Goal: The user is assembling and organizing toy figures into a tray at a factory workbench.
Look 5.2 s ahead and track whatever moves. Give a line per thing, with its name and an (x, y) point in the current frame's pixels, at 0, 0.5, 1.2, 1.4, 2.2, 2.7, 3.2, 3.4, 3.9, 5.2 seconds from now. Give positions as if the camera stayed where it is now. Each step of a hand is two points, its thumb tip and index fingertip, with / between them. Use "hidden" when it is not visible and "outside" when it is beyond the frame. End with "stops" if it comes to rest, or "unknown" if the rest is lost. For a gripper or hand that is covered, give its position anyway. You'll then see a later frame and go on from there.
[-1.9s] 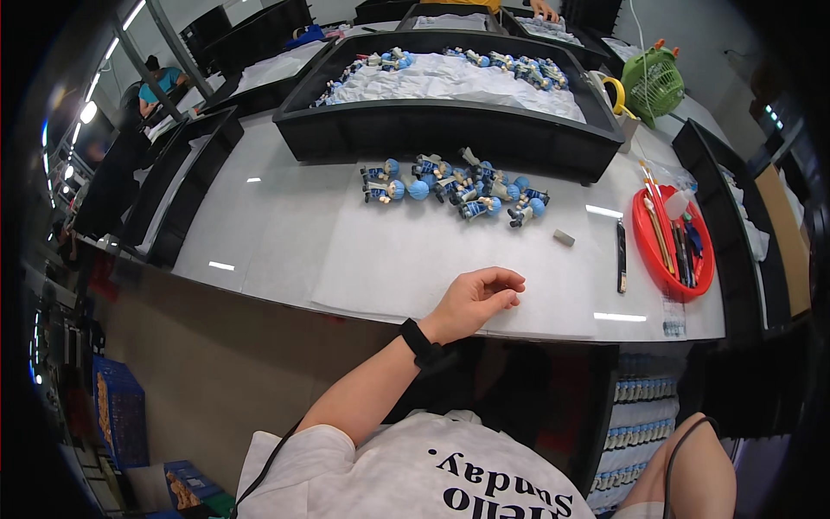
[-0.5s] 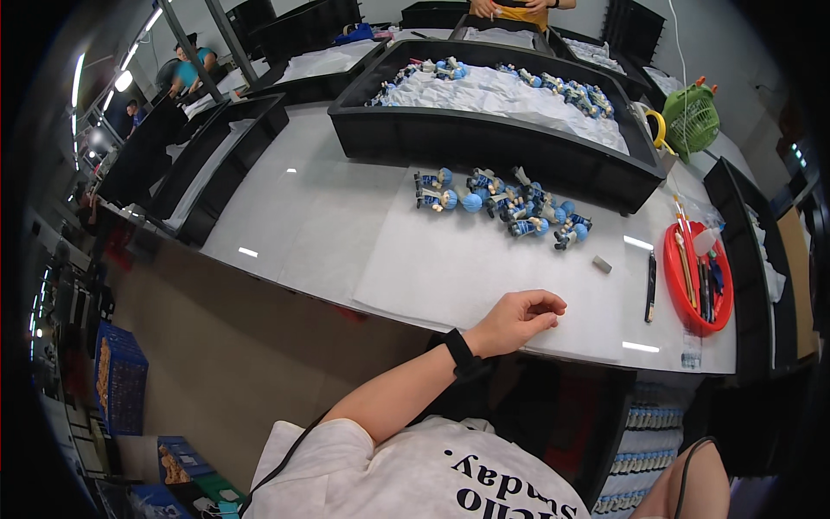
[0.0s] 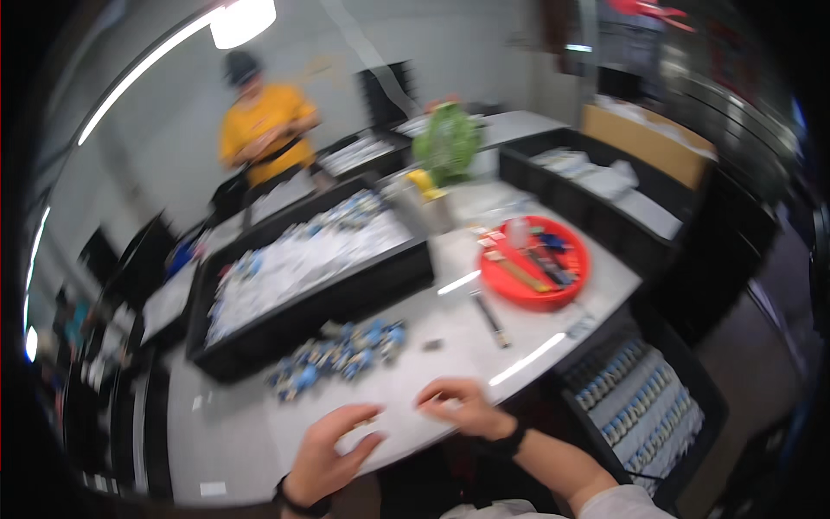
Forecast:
blue-haired toy figure: (297, 384) (337, 390) (404, 394) (411, 391) (420, 389) (420, 397) (417, 409) (592, 338) hidden hidden
left hand: (373, 437)/(370, 412) (279, 388)/(276, 368) (380, 393)/(383, 378) (378, 393)/(386, 380) (381, 396)/(389, 386) (385, 400)/(396, 392) (377, 412)/(377, 398) (379, 409)/(380, 398) (376, 411)/(377, 402) (284, 386)/(279, 369)
right hand: (422, 408)/(416, 403) (396, 411)/(393, 410) (424, 392)/(409, 388) (415, 399)/(405, 393) (421, 409)/(420, 376) (415, 414)/(415, 385) (447, 410)/(442, 389) (590, 347)/(592, 333) (602, 352)/(605, 347) (407, 421)/(400, 410)

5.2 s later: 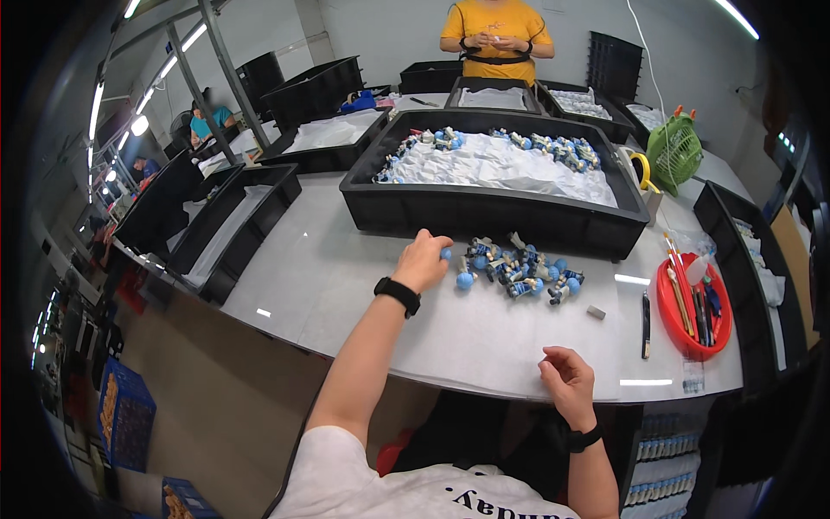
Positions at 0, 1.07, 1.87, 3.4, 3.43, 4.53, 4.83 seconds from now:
blue-haired toy figure: (440, 253) (548, 343) (552, 351) hidden hidden hidden hidden
blue-haired toy figure: (464, 275) (464, 275) (464, 275) (464, 275) (464, 275) (487, 334) (493, 350)
left hand: (445, 262)/(449, 244) (536, 330)/(544, 323) (539, 351)/(547, 335) (538, 355)/(544, 347) (540, 354)/(546, 347) (447, 292)/(451, 270) (499, 355)/(506, 339)
right hand: (543, 365)/(544, 352) (552, 363)/(563, 341) (545, 359)/(556, 346) (679, 432)/(682, 428) (678, 434)/(681, 430) (581, 381)/(580, 369) (538, 350)/(532, 334)

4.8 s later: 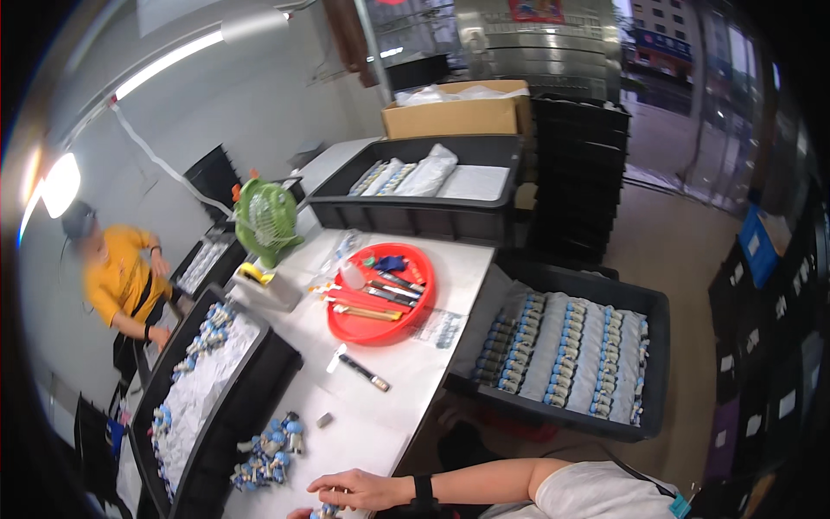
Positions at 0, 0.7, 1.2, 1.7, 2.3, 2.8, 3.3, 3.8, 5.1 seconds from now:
blue-haired toy figure: (327, 510) (322, 485) (320, 478) (324, 482) (329, 483) (506, 285) hidden hidden hidden
blue-haired toy figure: (243, 471) (243, 471) (243, 471) (243, 471) (243, 471) (243, 471) (243, 471) (243, 471) (326, 460)
left hand: outside/(310, 506) (309, 486)/(315, 475) (311, 484)/(317, 473) (312, 482)/(320, 471) (320, 490)/(315, 473) (315, 495)/(313, 486) (314, 500)/(312, 492) (333, 488)/(332, 478) (314, 480)/(298, 462)
right hand: (327, 491)/(316, 485) (344, 490)/(329, 477) (342, 476)/(331, 464) (343, 470)/(332, 462) (348, 492)/(337, 478) (521, 293)/(521, 284) (526, 311)/(524, 304) (531, 286)/(534, 277) (332, 471)/(320, 465)

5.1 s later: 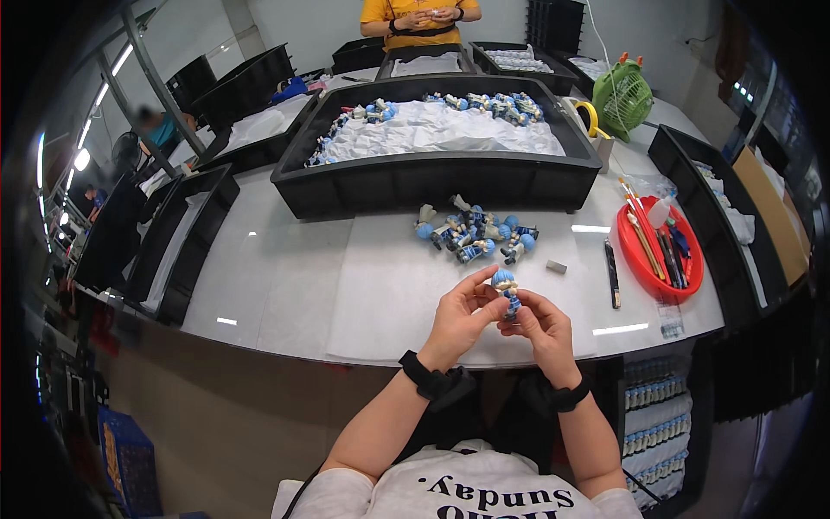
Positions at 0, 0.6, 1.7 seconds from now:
blue-haired toy figure: (507, 292) (502, 307) (485, 314)
left hand: (504, 299)/(502, 270) (485, 299)/(486, 287) (485, 315)/(486, 292)
right hand: (523, 310)/(513, 293) (510, 329)/(521, 298) (508, 328)/(512, 312)

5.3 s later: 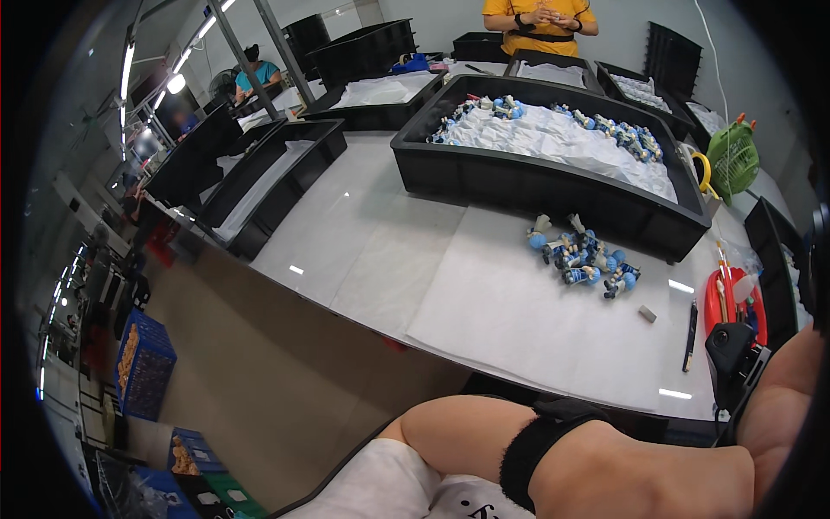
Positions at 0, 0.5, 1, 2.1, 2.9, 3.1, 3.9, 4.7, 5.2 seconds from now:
blue-haired toy figure: (538, 235) (538, 235) (538, 235) (538, 235) (538, 235) (538, 234) (536, 231) (576, 327) (582, 331)

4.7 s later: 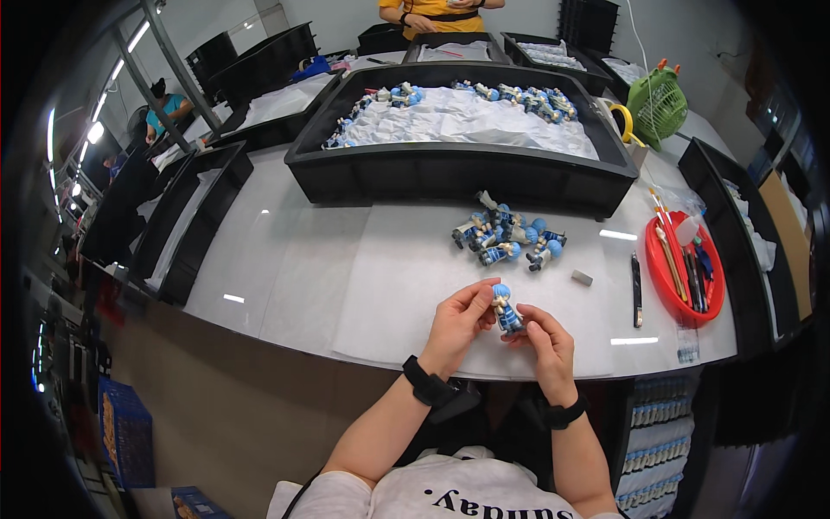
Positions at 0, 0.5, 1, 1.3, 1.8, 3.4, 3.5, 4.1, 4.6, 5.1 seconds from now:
blue-haired toy figure: (504, 308) (511, 310) (525, 331) (525, 346) (553, 370) hidden hidden hidden hidden hidden
blue-haired toy figure: (545, 254) (545, 254) (545, 254) (545, 254) (545, 254) (545, 254) (549, 255) (559, 298) (545, 358) (544, 360)
left hand: (487, 290)/(499, 283) (493, 294)/(499, 290) (497, 314)/(510, 307) (503, 328)/(518, 318) (524, 374)/(532, 349) (540, 253)/(540, 239) (543, 259)/(540, 246) (572, 293)/(557, 276) (536, 347)/(531, 331) (544, 375)/(550, 346)
right hand: (531, 323)/(518, 309) (528, 327)/(528, 306) (543, 352)/(556, 324) (530, 370)/(559, 347) (552, 389)/(563, 368) (711, 385)/(719, 379) (711, 383)/(720, 375) (600, 377)/(603, 363) (560, 379)/(553, 352) (565, 364)/(555, 349)

